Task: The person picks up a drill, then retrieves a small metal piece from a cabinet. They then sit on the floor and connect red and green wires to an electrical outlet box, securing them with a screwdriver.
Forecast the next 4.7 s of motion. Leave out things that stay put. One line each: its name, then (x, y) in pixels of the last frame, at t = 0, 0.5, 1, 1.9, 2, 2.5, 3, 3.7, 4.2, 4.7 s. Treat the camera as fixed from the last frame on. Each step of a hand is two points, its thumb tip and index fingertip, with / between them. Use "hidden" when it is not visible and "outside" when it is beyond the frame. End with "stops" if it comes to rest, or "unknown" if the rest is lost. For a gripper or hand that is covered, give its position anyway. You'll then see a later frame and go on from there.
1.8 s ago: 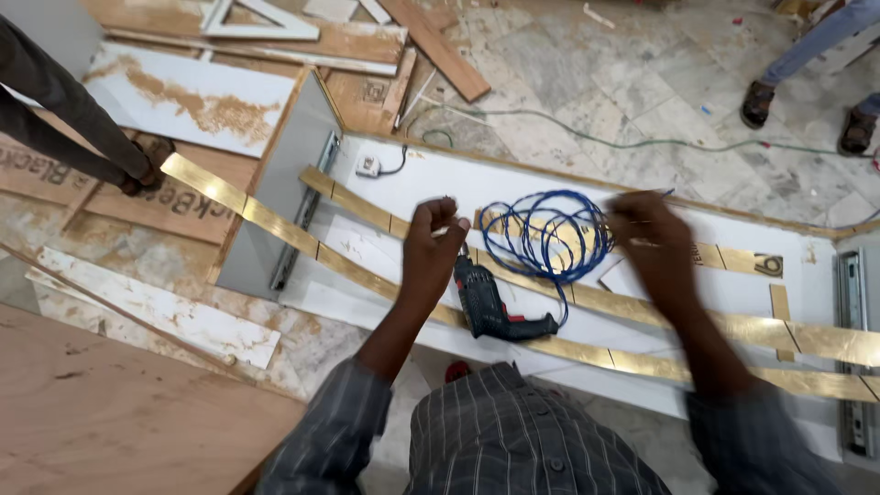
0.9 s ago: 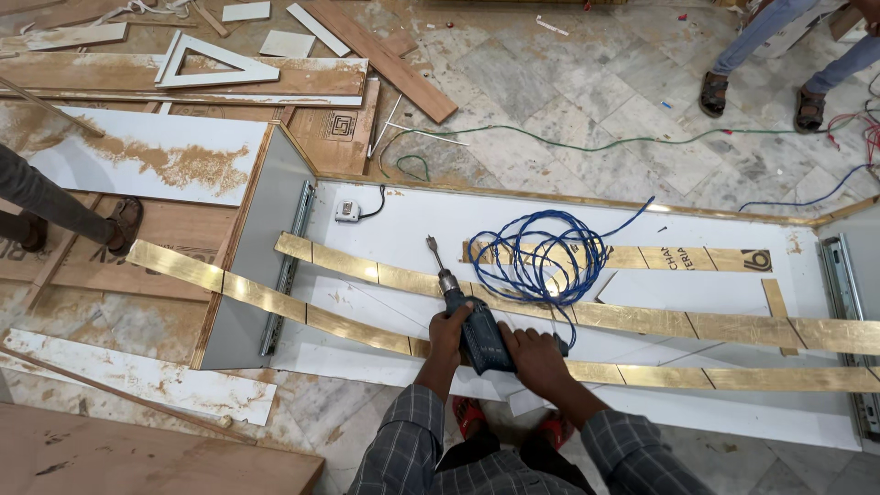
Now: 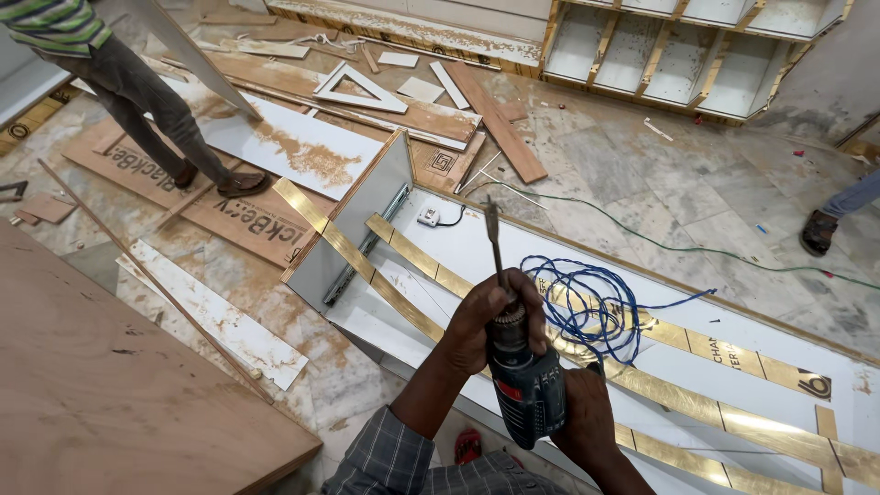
dark blue corded drill: (525, 385) (599, 387) (538, 281) (509, 306) (511, 303) (519, 295) (531, 306) (664, 415) hidden hidden
left hand: (499, 291)/(531, 301) (539, 322)/(576, 308) (521, 244)/(516, 237) (503, 286)/(502, 292) (500, 293)/(499, 297) (495, 305)/(495, 294) (497, 311)/(494, 292) outside outside outside
right hand: (544, 404)/(556, 371) (569, 476)/(555, 429) (539, 344)/(546, 334) (506, 343)/(509, 360) (509, 339)/(512, 353) (517, 337)/(526, 355) (526, 356)/(549, 355) outside outside outside

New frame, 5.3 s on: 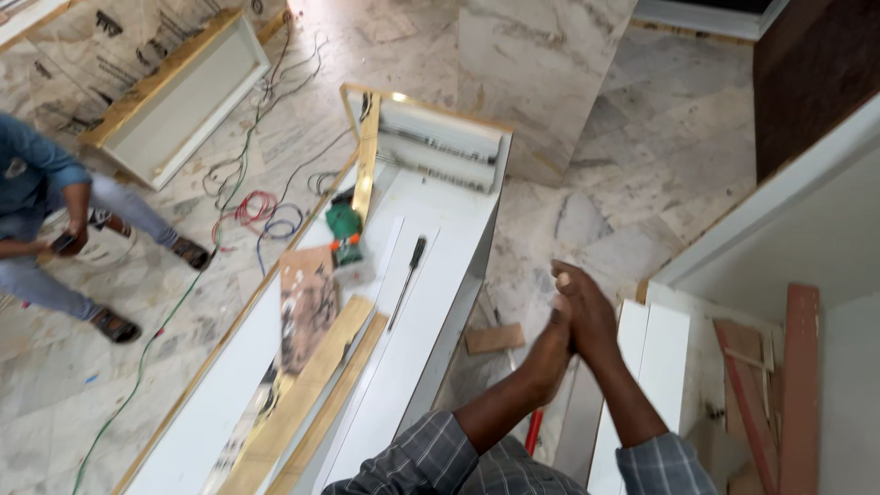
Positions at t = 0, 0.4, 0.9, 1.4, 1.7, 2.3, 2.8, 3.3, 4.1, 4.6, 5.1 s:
left hand: (553, 303)/(583, 294) (574, 95)/(605, 91) (668, 6)/(680, 25) outside outside outside outside outside outside outside outside
right hand: (562, 279)/(558, 262) (591, 139)/(592, 117) outside outside outside outside outside outside outside outside outside

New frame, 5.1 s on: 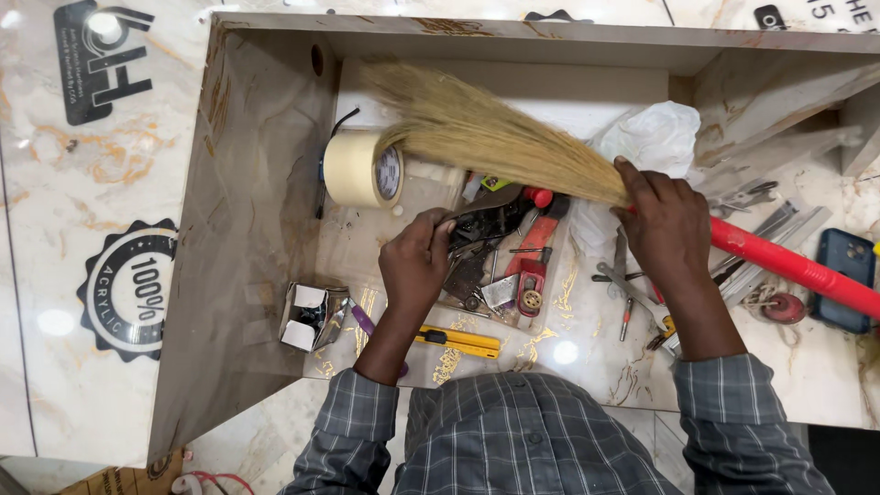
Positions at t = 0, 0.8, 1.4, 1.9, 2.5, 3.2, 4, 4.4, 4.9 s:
grass broom with red handle: (646, 199) (628, 196) stops
dark metal hand plane with red knob: (488, 216) (509, 231) (509, 226) (510, 226) (507, 252) (500, 261) stops
small metal drill bit: hidden hidden hidden hidden (570, 267) (568, 323) (447, 367) (393, 395) (428, 486)
left hand: (449, 220)/(446, 214) (472, 232)/(464, 225) (476, 233)/(467, 225) (472, 233)/(466, 224) (483, 286)/(481, 278) (534, 346)/(523, 340) (417, 385)/(411, 366) (368, 402)/(379, 403) outside/(424, 481)
right hand: (617, 214)/(622, 161) (501, 282)/(495, 278) (499, 301)/(499, 298) (493, 311)/(500, 296) (572, 274)/(566, 260) (560, 332)/(558, 312) (437, 372)/(437, 360) (413, 399)/(412, 384) outside/(440, 488)

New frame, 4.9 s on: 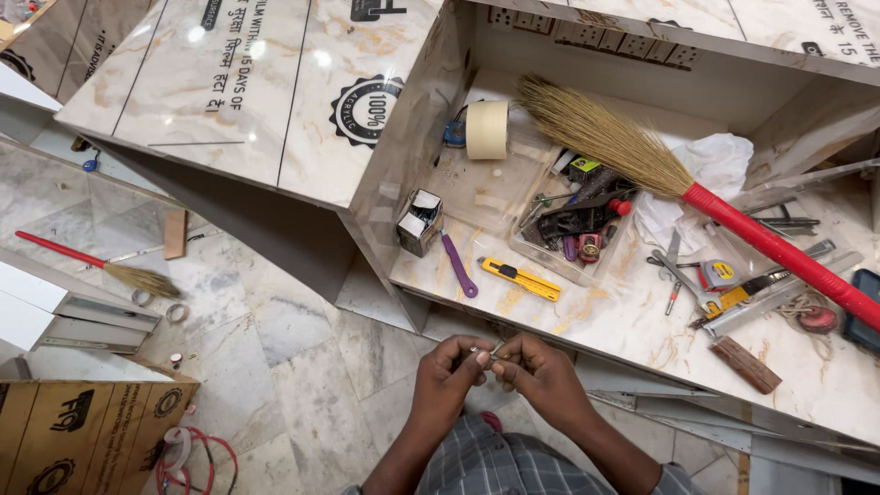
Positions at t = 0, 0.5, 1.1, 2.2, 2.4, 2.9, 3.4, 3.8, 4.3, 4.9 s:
small metal drill bit: (492, 351) (401, 381) (121, 390) (59, 148) (23, 112) outside outside outside outside outside
left hand: (483, 353)/(489, 346) (402, 389)/(407, 377) (90, 409)/(95, 391) (27, 150)/(36, 149) outside outside outside outside outside outside
right hand: (495, 366)/(498, 362) (422, 375)/(421, 395) (148, 385)/(150, 369) (77, 153)/(87, 151) (39, 115)/(51, 120) outside/(0, 78) outside outside outside outside

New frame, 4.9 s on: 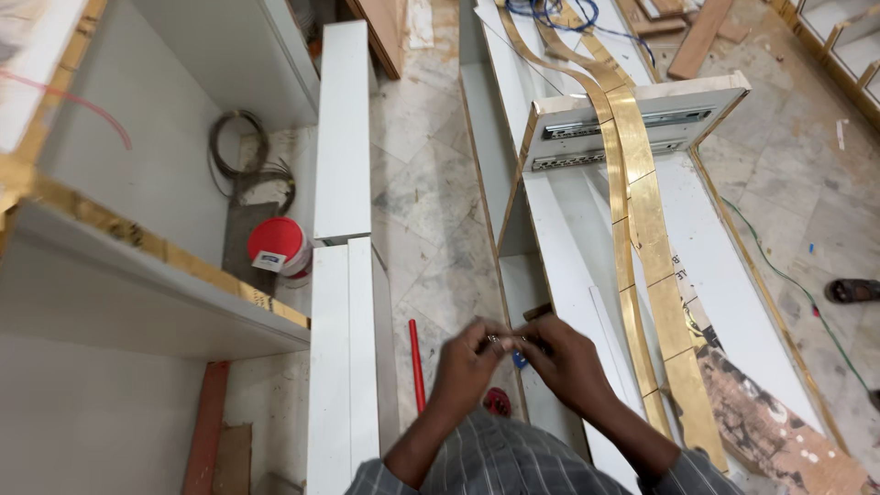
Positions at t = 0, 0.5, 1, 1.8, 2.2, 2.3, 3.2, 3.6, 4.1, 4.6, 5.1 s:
small metal drill bit: (506, 338) (469, 158) (470, 74) (516, 26) hidden hidden hidden hidden hidden hidden hidden
left hand: (510, 345)/(510, 344) (465, 149)/(467, 149) (446, 56)/(450, 51) outside outside/(498, 3) (503, 1)/(495, 8) (458, 189)/(435, 210) (473, 288)/(448, 290) outside outside outside
right hand: (517, 346)/(523, 336) (472, 164)/(470, 172) (467, 78)/(468, 88) (517, 30)/(515, 37) (515, 42)/(516, 56) (507, 51)/(503, 65) (439, 147)/(446, 164) (439, 301)/(442, 318) outside outside outside

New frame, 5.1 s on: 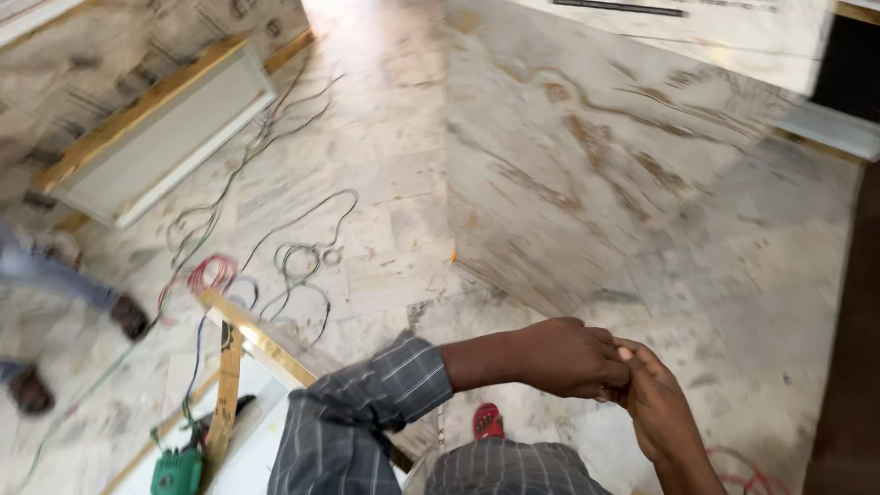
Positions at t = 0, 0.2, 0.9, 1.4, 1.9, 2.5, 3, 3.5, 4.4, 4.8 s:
coiled red wire: (213, 274) (213, 274) (213, 274) (213, 274) (213, 274) (213, 274) (213, 274) (207, 266) (134, 120) (136, 67)
left hand: (606, 403)/(608, 386) (606, 328)/(609, 311) (467, 179)/(460, 181) (339, 132)/(338, 139) (234, 105)/(236, 109) (166, 152)/(169, 160) (189, 254)/(184, 263) (203, 274)/(207, 276) (99, 82)/(85, 89) (134, 25)/(116, 20)
right hand: (630, 350)/(608, 346) (621, 279)/(604, 283) (453, 166)/(447, 183) (334, 132)/(334, 146) (233, 124)/(241, 136) (175, 154)/(182, 159) (170, 213)/(173, 215) (220, 227)/(226, 231) (167, 130)/(183, 136) (135, 96)/(136, 108)

